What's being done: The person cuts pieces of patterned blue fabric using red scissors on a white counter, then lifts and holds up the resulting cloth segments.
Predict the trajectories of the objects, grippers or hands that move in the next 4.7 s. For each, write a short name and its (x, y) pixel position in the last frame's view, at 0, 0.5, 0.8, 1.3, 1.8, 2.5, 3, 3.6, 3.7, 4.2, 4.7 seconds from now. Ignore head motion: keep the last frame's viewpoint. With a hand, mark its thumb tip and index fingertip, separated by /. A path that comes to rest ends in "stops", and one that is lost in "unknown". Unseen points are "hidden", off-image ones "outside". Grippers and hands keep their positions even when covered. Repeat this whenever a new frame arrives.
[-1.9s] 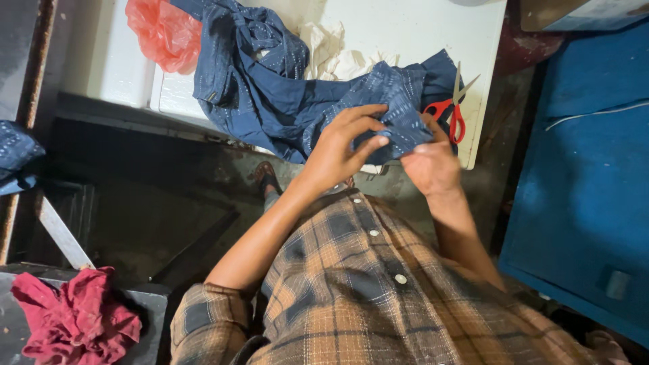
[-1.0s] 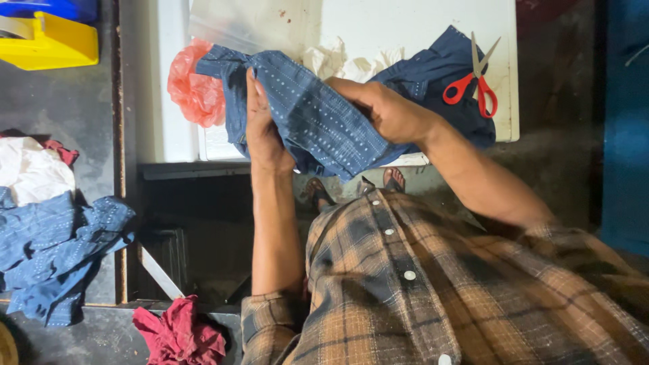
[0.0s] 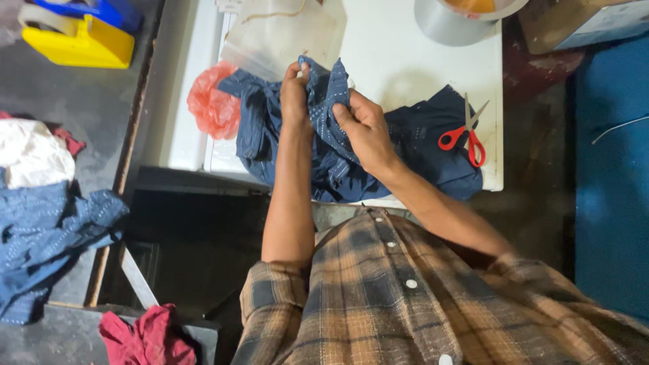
red-handled scissors: (469, 132) (469, 132) (469, 132) (469, 132) (469, 132) (469, 132) (469, 132) (491, 108) (502, 109) (420, 170) (397, 149)
narrow blue dotted fabric piece: (328, 109) (332, 112) (349, 74) (343, 99) (344, 105) (371, 60) (383, 88) (374, 91) (371, 87) (364, 84) (359, 86)
left hand: (306, 64)/(308, 64) (289, 61)/(291, 66) (285, 53)/(312, 44) (278, 49)/(289, 53) (287, 48)/(290, 53) (295, 80)/(318, 94) (393, 153)/(380, 151) (389, 148)/(371, 141) (383, 148)/(369, 140) (376, 145)/(373, 134) (361, 129)/(334, 115)
right hand: (332, 108)/(324, 100) (340, 111)/(343, 113) (401, 34)/(382, 19) (345, 66)/(343, 68) (355, 82)/(349, 74) (442, 94)/(427, 93) (478, 131)/(471, 128) (478, 124)/(510, 110) (492, 118)/(514, 105) (426, 180)/(418, 178) (400, 162)/(392, 154)

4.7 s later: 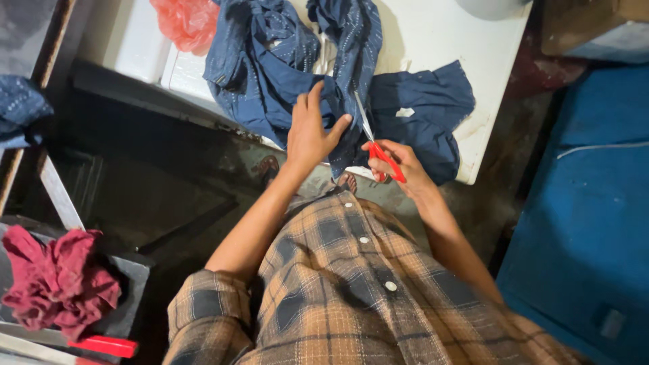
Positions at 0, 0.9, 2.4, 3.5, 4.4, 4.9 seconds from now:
red-handled scissors: (375, 148) (375, 141) (370, 141) (368, 153) (421, 126) (432, 147)
narrow blue dotted fabric piece: (355, 66) (349, 74) (349, 76) (358, 86) (291, 57) outside
left hand: (343, 114)/(319, 88) (345, 117)/(344, 118) (350, 133)/(350, 122) (359, 164)/(365, 135) (254, 19)/(255, 0) outside
right hand: (371, 160)/(365, 149) (374, 157)/(369, 146) (377, 158)/(366, 151) (370, 172)/(364, 160) (419, 143)/(434, 120) (321, 100)/(337, 78)

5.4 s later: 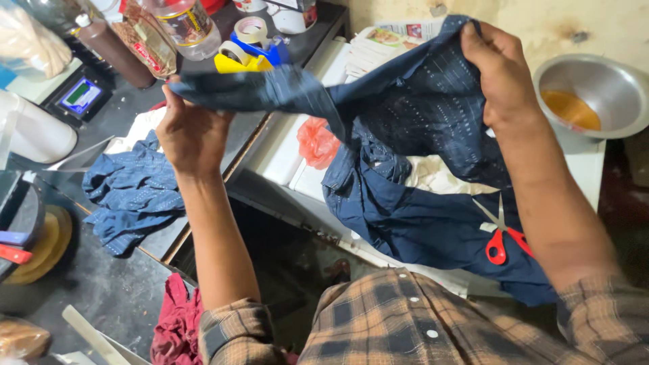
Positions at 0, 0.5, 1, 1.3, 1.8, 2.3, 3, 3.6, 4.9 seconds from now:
red-handled scissors: (502, 231) (502, 231) (502, 231) (502, 231) (502, 231) (502, 231) (502, 231) (518, 250) (541, 244)
narrow blue dotted fabric piece: (390, 96) (428, 98) (421, 75) (389, 73) (293, 84) (174, 118) (188, 110) stops
blue shirt section with collar: (416, 223) (416, 223) (416, 223) (416, 223) (416, 223) (416, 223) (416, 223) (472, 226) hidden
left hand: (159, 90)/(180, 76) (408, 171)/(377, 135) (265, 88)/(265, 84) (236, 78)/(234, 84) (104, 60)/(112, 72) (42, 173)/(41, 169) (299, 159)/(292, 139) (456, 223)/(451, 213) unknown
right hand: (463, 30)/(448, 32) (369, 35)/(368, 30) (488, 11)/(491, 7) (461, 25)/(464, 30) (370, 55)/(363, 44) (267, 93)/(252, 77) (470, 153)/(471, 153) (512, 266)/(532, 257) (518, 241)/(539, 239)

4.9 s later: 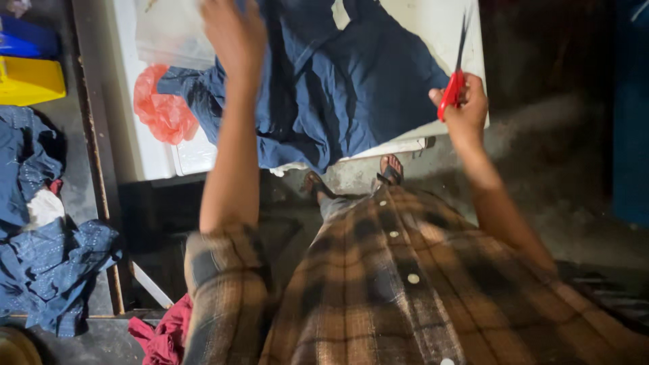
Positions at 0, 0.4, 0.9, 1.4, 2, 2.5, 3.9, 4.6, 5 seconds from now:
red-handled scissors: (456, 79) (443, 87) (404, 173) (369, 194) (348, 181) (351, 173) (322, 157) (309, 152) (301, 150)
blue shirt section with collar: hidden (306, 93) (298, 104) (288, 108) (283, 109) (288, 107) (293, 112) (291, 112) (266, 113)
right hand: (430, 93)/(452, 76) (427, 103)/(455, 74) (396, 195)/(394, 178) (365, 210)/(367, 203) (341, 193)/(345, 192) (343, 186)/(346, 183) (318, 172)/(328, 171) (305, 161)/(318, 165) (300, 159)/(307, 161)

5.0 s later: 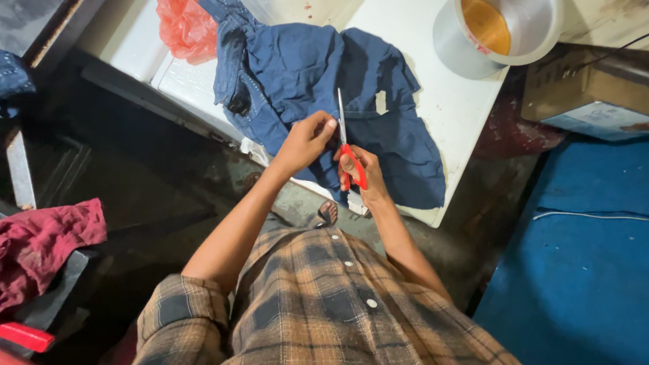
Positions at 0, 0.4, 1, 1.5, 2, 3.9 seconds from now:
red-handled scissors: (346, 149) (345, 146) (349, 151) (447, 170) (457, 125) (457, 125)
blue shirt section with collar: (322, 101) (323, 103) (323, 110) (324, 102) (363, 86) (393, 18)
left hand: (339, 129)/(336, 127) (335, 129)/(330, 131) (339, 157)/(340, 151) (275, 83)/(277, 96) (335, 79)/(321, 51) unknown
right hand: (344, 155)/(336, 161) (345, 152)/(337, 160) (344, 155)/(343, 163) (427, 170)/(433, 163) (426, 95)/(442, 103) (580, 64)/(577, 80)

